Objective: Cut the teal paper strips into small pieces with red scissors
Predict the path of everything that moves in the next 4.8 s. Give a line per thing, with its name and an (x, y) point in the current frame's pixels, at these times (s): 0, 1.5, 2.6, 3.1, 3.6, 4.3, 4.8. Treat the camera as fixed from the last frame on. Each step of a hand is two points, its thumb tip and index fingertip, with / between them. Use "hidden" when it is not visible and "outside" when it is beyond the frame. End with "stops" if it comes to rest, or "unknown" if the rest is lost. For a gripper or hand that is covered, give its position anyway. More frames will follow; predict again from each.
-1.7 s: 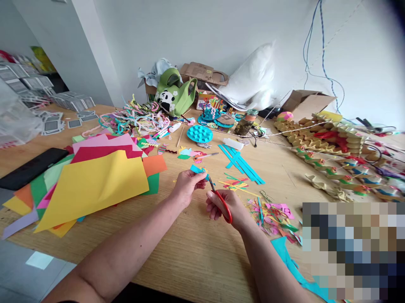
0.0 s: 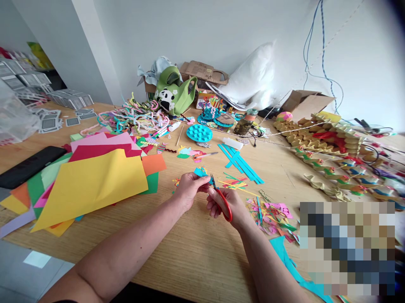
short teal paper strip: (201, 173) (204, 171) (208, 171) (211, 171) (214, 171) (216, 173) (217, 175)

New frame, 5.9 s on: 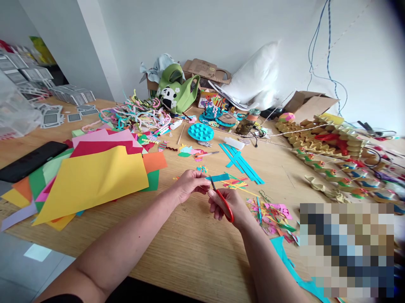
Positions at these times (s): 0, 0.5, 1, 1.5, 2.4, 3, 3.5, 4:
short teal paper strip: (220, 178) (220, 183) (219, 186) (216, 186) (213, 182) (209, 180) (210, 184) (210, 185)
left hand: (212, 183)/(210, 183) (211, 183)/(208, 183) (213, 183)/(208, 182) (212, 183)/(209, 181) (214, 183)/(209, 183) (207, 175)/(205, 175) (209, 181)/(206, 181) (208, 180)/(205, 180)

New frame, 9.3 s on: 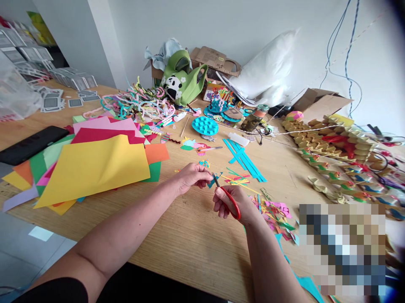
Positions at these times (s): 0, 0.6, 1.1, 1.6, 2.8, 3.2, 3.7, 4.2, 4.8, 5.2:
red-handled scissors: (225, 192) (225, 191) (225, 191) (225, 191) (224, 192) (226, 190) (229, 189) (231, 187) (243, 183) (250, 183)
short teal paper strip: (213, 182) (213, 179) (215, 179) (213, 178) (213, 177) (208, 187) (208, 187) (208, 187) (215, 189) (222, 189)
left hand: (213, 178)/(211, 178) (213, 176)/(212, 178) (215, 179)/(212, 179) (215, 178)/(212, 179) (214, 178)/(211, 178) (208, 177)/(206, 177) (185, 179)/(185, 181) (181, 174)/(182, 177) (209, 189)/(208, 184) (211, 187)/(211, 186)
right hand: (213, 189)/(215, 202) (213, 188)/(215, 201) (213, 188)/(214, 201) (212, 188)/(214, 201) (210, 191)/(216, 202) (212, 189)/(218, 200) (214, 187)/(218, 197) (217, 183)/(220, 194) (236, 170)/(231, 181) (245, 170)/(238, 180)

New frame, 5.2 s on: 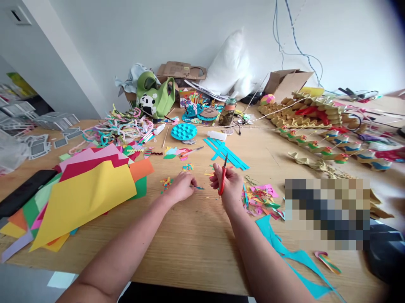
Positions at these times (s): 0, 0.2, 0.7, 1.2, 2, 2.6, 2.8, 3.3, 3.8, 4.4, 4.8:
red-handled scissors: (223, 175) (231, 176) (221, 178) (227, 177) (227, 177) (223, 179) (223, 177) (225, 176) (225, 177) (219, 179) (204, 184)
short teal paper strip: (199, 188) (210, 170) (200, 164) (203, 170) (213, 168) (203, 166) (204, 168) (198, 170) (197, 172) (198, 172) (187, 170)
left hand: (197, 188)/(196, 187) (207, 174)/(202, 175) (201, 172)/(197, 174) (204, 175)/(199, 174) (209, 175)/(210, 172) (203, 171)/(202, 172) (200, 173)/(203, 174) (203, 171)/(201, 166) (207, 175)/(206, 174) (204, 176)/(203, 176) (196, 167)/(195, 168)
right hand: (215, 165)/(214, 176) (227, 164)/(221, 174) (215, 168)/(213, 178) (220, 166)/(218, 172) (213, 168)/(218, 170) (210, 170)/(213, 172) (209, 169)/(214, 173) (211, 170)/(215, 171) (210, 170)/(215, 171) (205, 172)/(210, 173) (194, 178)/(197, 192)

